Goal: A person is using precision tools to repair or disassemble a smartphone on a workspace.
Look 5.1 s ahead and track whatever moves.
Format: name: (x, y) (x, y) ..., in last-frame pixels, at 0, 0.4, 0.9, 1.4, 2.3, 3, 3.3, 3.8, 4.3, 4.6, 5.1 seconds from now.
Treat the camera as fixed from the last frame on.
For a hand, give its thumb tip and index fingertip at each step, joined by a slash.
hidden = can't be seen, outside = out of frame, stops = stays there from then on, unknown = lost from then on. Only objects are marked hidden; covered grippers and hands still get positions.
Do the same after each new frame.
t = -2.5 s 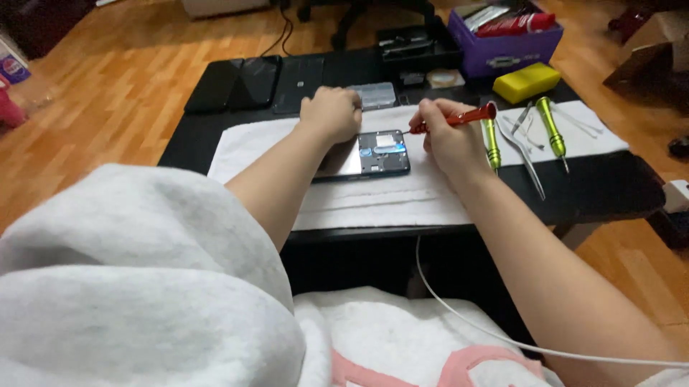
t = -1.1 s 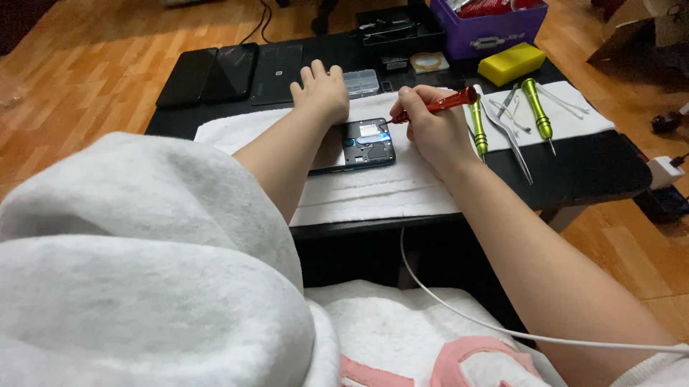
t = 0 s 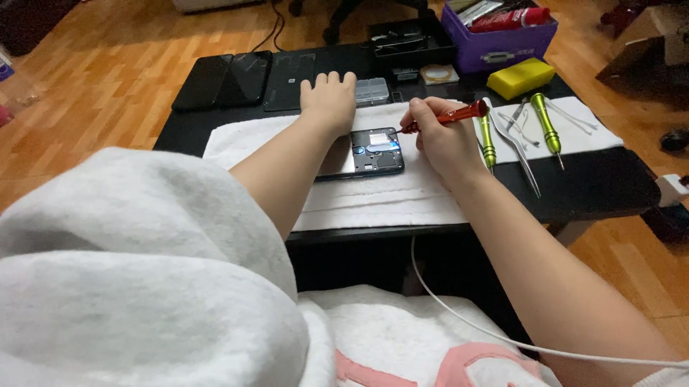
red precision screwdriver: (444, 118) (446, 117) (445, 117) (446, 116) (448, 111) (443, 110) (395, 83) (328, 72) (323, 84) stops
left hand: (343, 112)/(351, 85) (316, 96)/(327, 88) (291, 102)/(295, 96) (294, 111)/(292, 94) (298, 129)/(303, 110) (291, 125)/(300, 113) (291, 128)/(296, 111) (286, 133)/(277, 101) (286, 133)/(279, 102) stops
right hand: (413, 100)/(402, 128) (416, 97)/(407, 113) (414, 98)/(402, 111) (414, 96)/(402, 112) (449, 73)/(401, 115) (445, 67)/(397, 119) (352, 76)/(351, 93) (296, 80)/(300, 101) (291, 96)/(298, 108) stops

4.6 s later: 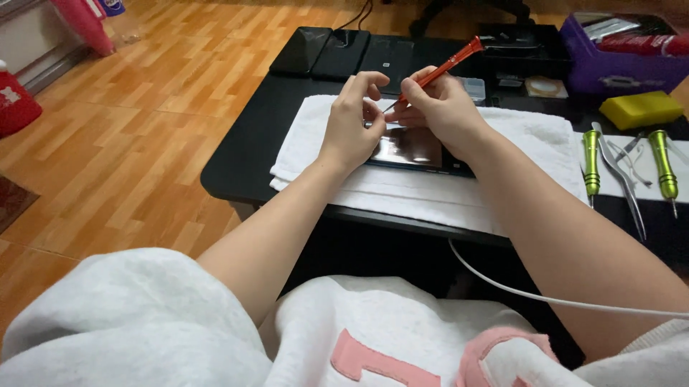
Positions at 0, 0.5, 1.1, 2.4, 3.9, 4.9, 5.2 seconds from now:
red precision screwdriver: (435, 74) (437, 71) (394, 56) (382, 58) (378, 64) (353, 64) (371, 58)
left hand: (381, 115)/(387, 85) (382, 115)/(390, 84) (367, 113)/(373, 80) (344, 116)/(364, 80) (343, 120)/(358, 81) (367, 113)/(363, 112) (368, 118)/(370, 118)
right hand: (402, 81)/(403, 91) (402, 82)/(404, 87) (367, 84)/(376, 86) (358, 89)/(367, 88) (356, 94)/(363, 91) (358, 89)/(352, 12) (362, 90)/(370, 14)

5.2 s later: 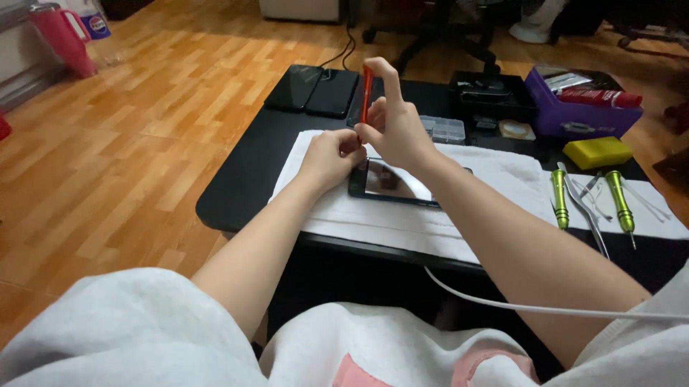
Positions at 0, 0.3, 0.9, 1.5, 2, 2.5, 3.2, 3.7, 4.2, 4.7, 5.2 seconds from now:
left hand: (361, 153)/(362, 153) (342, 148)/(358, 138) (342, 148)/(358, 143) (342, 149)/(358, 142) (343, 148)/(358, 140) (339, 151)/(357, 142) stops

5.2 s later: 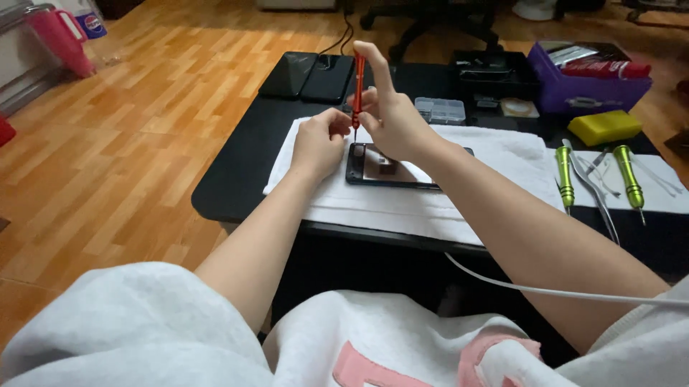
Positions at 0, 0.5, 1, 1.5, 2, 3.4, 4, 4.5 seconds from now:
red precision screwdriver: (357, 92) (356, 93) (356, 93) (351, 92) (357, 97) (495, 99) (557, 122) (570, 126)
opened smartphone with exposed internals: (408, 169) (408, 169) (408, 169) (408, 169) (408, 169) (418, 166) (440, 163) (447, 163)
left hand: (333, 135)/(352, 125) (336, 135)/(352, 127) (336, 134)/(352, 126) (334, 133)/(351, 121) (336, 133)/(351, 126) (355, 180)/(364, 132) (381, 185)/(392, 122) (413, 129)/(419, 112)
right hand: (359, 115)/(359, 45) (352, 113)/(354, 50) (347, 116)/(353, 50) (348, 123)/(348, 50) (358, 120)/(358, 50) (471, 102)/(494, 89) (550, 108)/(546, 116) (558, 116)/(553, 121)

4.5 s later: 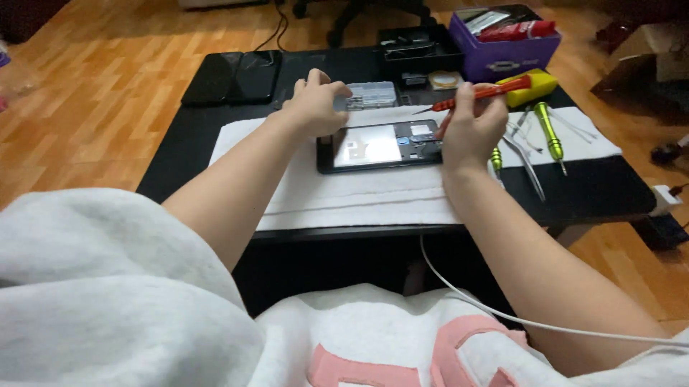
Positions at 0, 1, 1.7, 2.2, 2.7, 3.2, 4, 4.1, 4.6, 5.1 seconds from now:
red precision screwdriver: (479, 94) (469, 97) stops
left hand: (343, 118)/(347, 100) (350, 104)/(357, 110) (353, 107)/(360, 111) (352, 110)/(359, 108) (352, 106)/(357, 108) (357, 101)/(357, 105) (363, 101)/(356, 102) (362, 102)/(357, 106) (362, 101)/(351, 100) (356, 106)/(357, 109)
right hand: (466, 86)/(463, 91) (456, 88)/(456, 98) (451, 89)/(451, 102) stops

